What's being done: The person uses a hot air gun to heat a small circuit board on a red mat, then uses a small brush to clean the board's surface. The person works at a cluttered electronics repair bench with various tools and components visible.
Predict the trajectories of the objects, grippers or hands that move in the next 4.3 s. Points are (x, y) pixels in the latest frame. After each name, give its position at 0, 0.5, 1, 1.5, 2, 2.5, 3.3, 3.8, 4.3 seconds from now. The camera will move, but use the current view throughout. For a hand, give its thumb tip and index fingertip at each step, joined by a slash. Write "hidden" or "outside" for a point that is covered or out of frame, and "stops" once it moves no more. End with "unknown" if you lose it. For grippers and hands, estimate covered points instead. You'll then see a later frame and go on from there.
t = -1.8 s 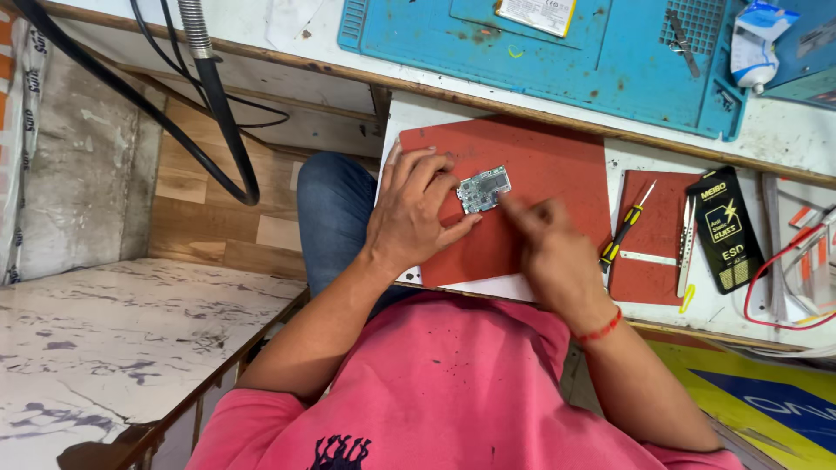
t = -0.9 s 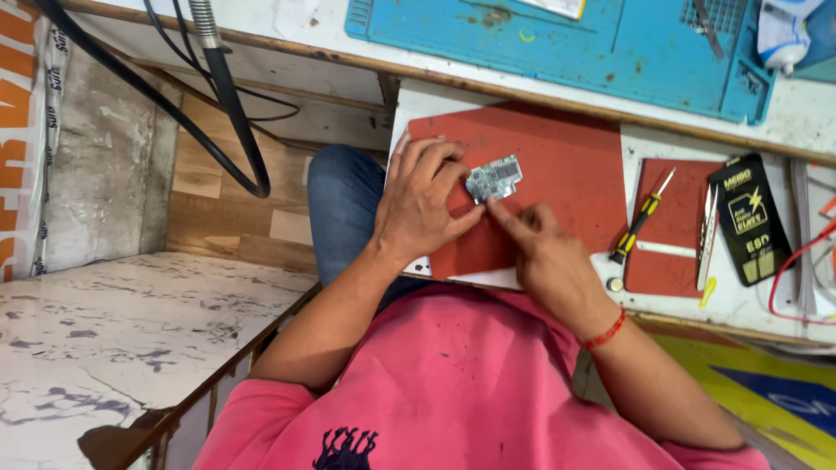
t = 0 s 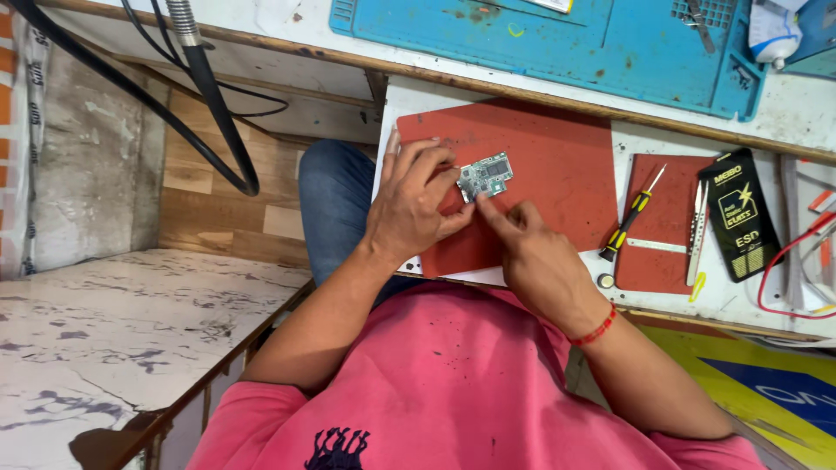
small green circuit board: (485, 176) (487, 174) (480, 180) (470, 186) (461, 196) (490, 164) (487, 176) stops
small purple-handled brush: (475, 193) (486, 188) (506, 169) (500, 171) (509, 176) (503, 175) (504, 178) (512, 153) (509, 157)
left hand: (469, 208)/(455, 175) (470, 210)/(455, 169) (471, 209)/(453, 169) (474, 210)/(454, 162) (461, 227)/(442, 189) (478, 196)/(457, 159) (480, 207)/(453, 169) (481, 207)/(453, 176) (474, 208)/(453, 172)
right hand: (521, 237)/(483, 190) (534, 231)/(497, 191) (539, 224)/(517, 176) (536, 226)/(511, 177) (528, 221)/(522, 185) (536, 220)/(509, 175) (535, 221)/(508, 178) (542, 208)/(519, 163) (543, 218)/(518, 169)

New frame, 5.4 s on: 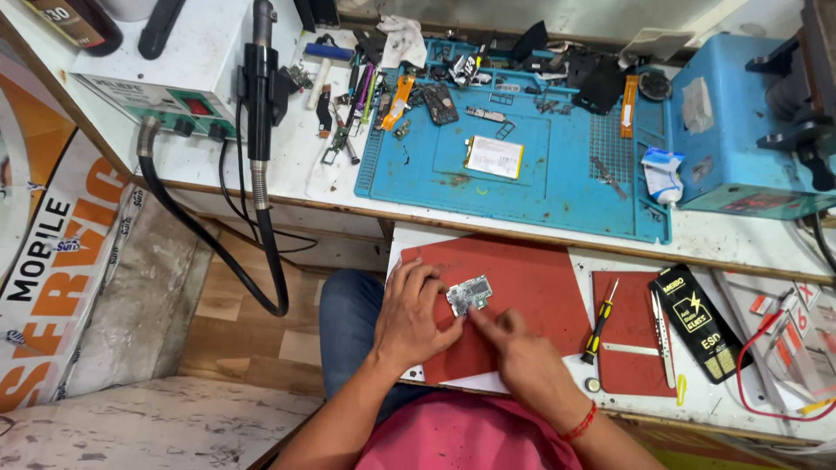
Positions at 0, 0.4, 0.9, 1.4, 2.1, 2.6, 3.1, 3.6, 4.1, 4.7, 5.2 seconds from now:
small purple-handled brush: (466, 307) (471, 308) (477, 300) (476, 304) (476, 292) (464, 288) (461, 298) (466, 295) (475, 286) (477, 279) (475, 291)
right hand: (511, 344)/(476, 304) (514, 345)/(477, 304) (516, 340)/(485, 300) (512, 344)/(481, 301) (513, 330)/(484, 296) (503, 328)/(473, 293) (497, 329)/(465, 296) (507, 330)/(472, 296) (509, 320)/(480, 287) (514, 318)/(485, 286) (512, 329)/(478, 293)

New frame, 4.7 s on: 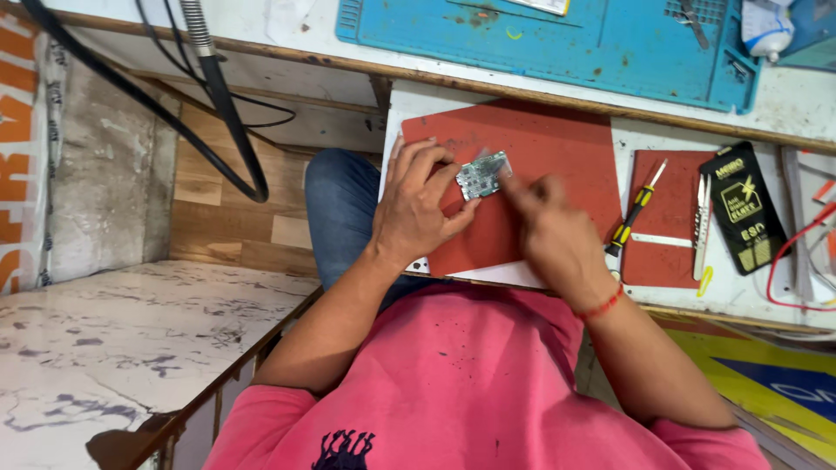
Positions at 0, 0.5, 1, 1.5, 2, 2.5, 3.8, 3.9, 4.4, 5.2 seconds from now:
small purple-handled brush: (495, 167) (491, 183) (479, 197) (485, 187) (508, 175) (503, 157) (493, 178) (484, 199) (488, 198) (505, 178)
right hand: (535, 215)/(505, 176) (532, 227)/(496, 185) (530, 238)/(490, 193) (533, 227)/(493, 189) (546, 224)/(516, 182) (538, 217)/(517, 168) (536, 227)/(504, 182) (532, 229)/(497, 188) (538, 228)/(502, 188) (538, 227)/(508, 186)

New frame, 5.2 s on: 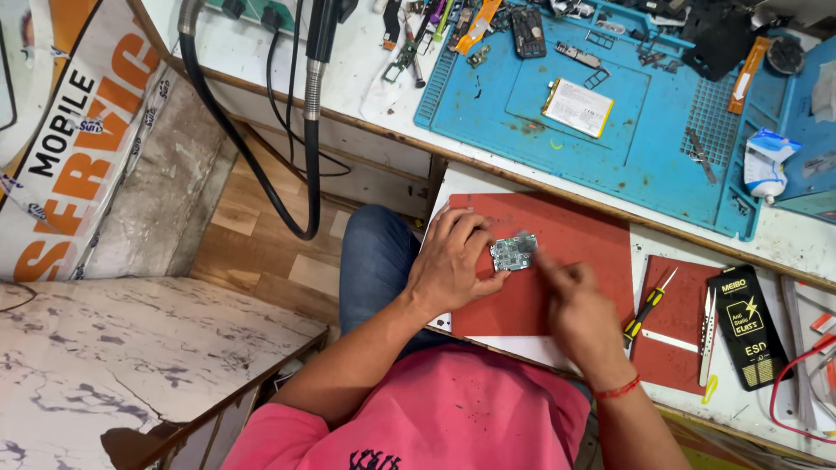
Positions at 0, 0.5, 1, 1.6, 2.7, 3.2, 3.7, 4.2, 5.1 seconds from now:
small purple-handled brush: (530, 249) (530, 248) (524, 248) (533, 234) (511, 253) (516, 251) (526, 242) (534, 233) (508, 254)

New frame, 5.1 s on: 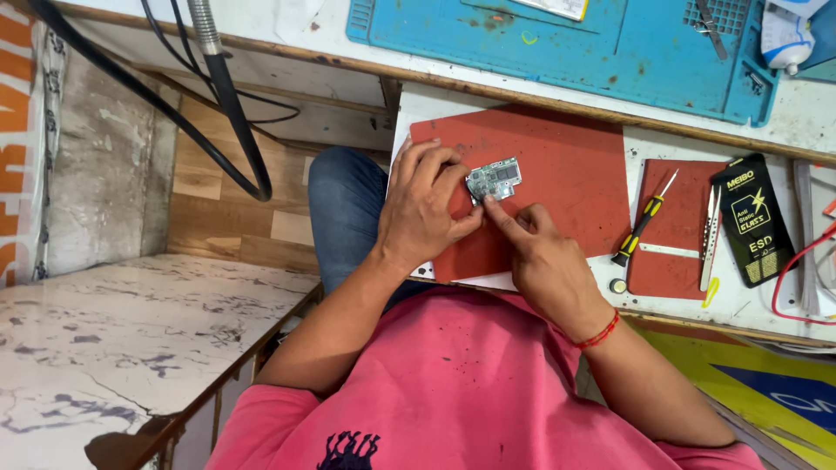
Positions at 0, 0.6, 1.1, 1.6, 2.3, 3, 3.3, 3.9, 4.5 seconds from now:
small purple-handled brush: (483, 195) (512, 163) (518, 161) (513, 167) (485, 195) (486, 199) (498, 189) (503, 185) (492, 192)
right hand: (534, 234)/(498, 189) (537, 225)/(510, 184) (539, 221)/(513, 179) (536, 228)/(511, 189) (534, 230)/(502, 191) (528, 236)/(498, 194) (532, 229)/(504, 190) (537, 229)/(510, 188) (537, 237)/(503, 190)

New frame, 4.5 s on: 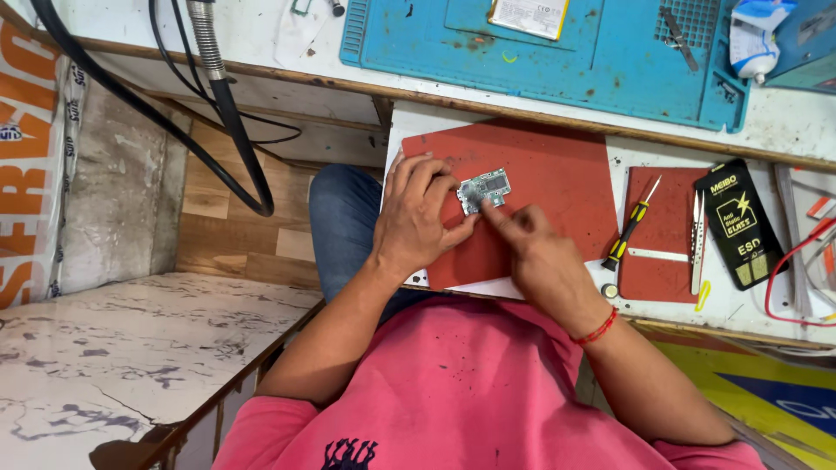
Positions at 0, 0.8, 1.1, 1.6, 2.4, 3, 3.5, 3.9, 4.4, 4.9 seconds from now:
small green circuit board: (483, 191) (478, 196) (479, 193) (476, 194) (476, 195) (476, 206) stops
small purple-handled brush: (479, 200) (473, 184) (481, 176) (479, 202) (483, 198) (497, 190) (504, 191) (497, 211) (490, 207) (494, 195)
left hand: (469, 219)/(451, 184) (469, 226)/(451, 185) (467, 226)/(450, 187) (466, 221)/(452, 186) (464, 220)/(448, 186) (469, 232)/(446, 198) (476, 233)/(453, 194) (476, 235)/(453, 197) (473, 234)/(452, 199) (473, 227)/(453, 187)
right hand: (524, 242)/(490, 197) (510, 248)/(484, 199) (510, 240)/(484, 195) (520, 235)/(493, 194) (520, 243)/(489, 204) (527, 238)/(501, 198) (535, 238)/(509, 199) (533, 251)/(504, 211) (524, 248)/(496, 208) (524, 245)/(494, 197)

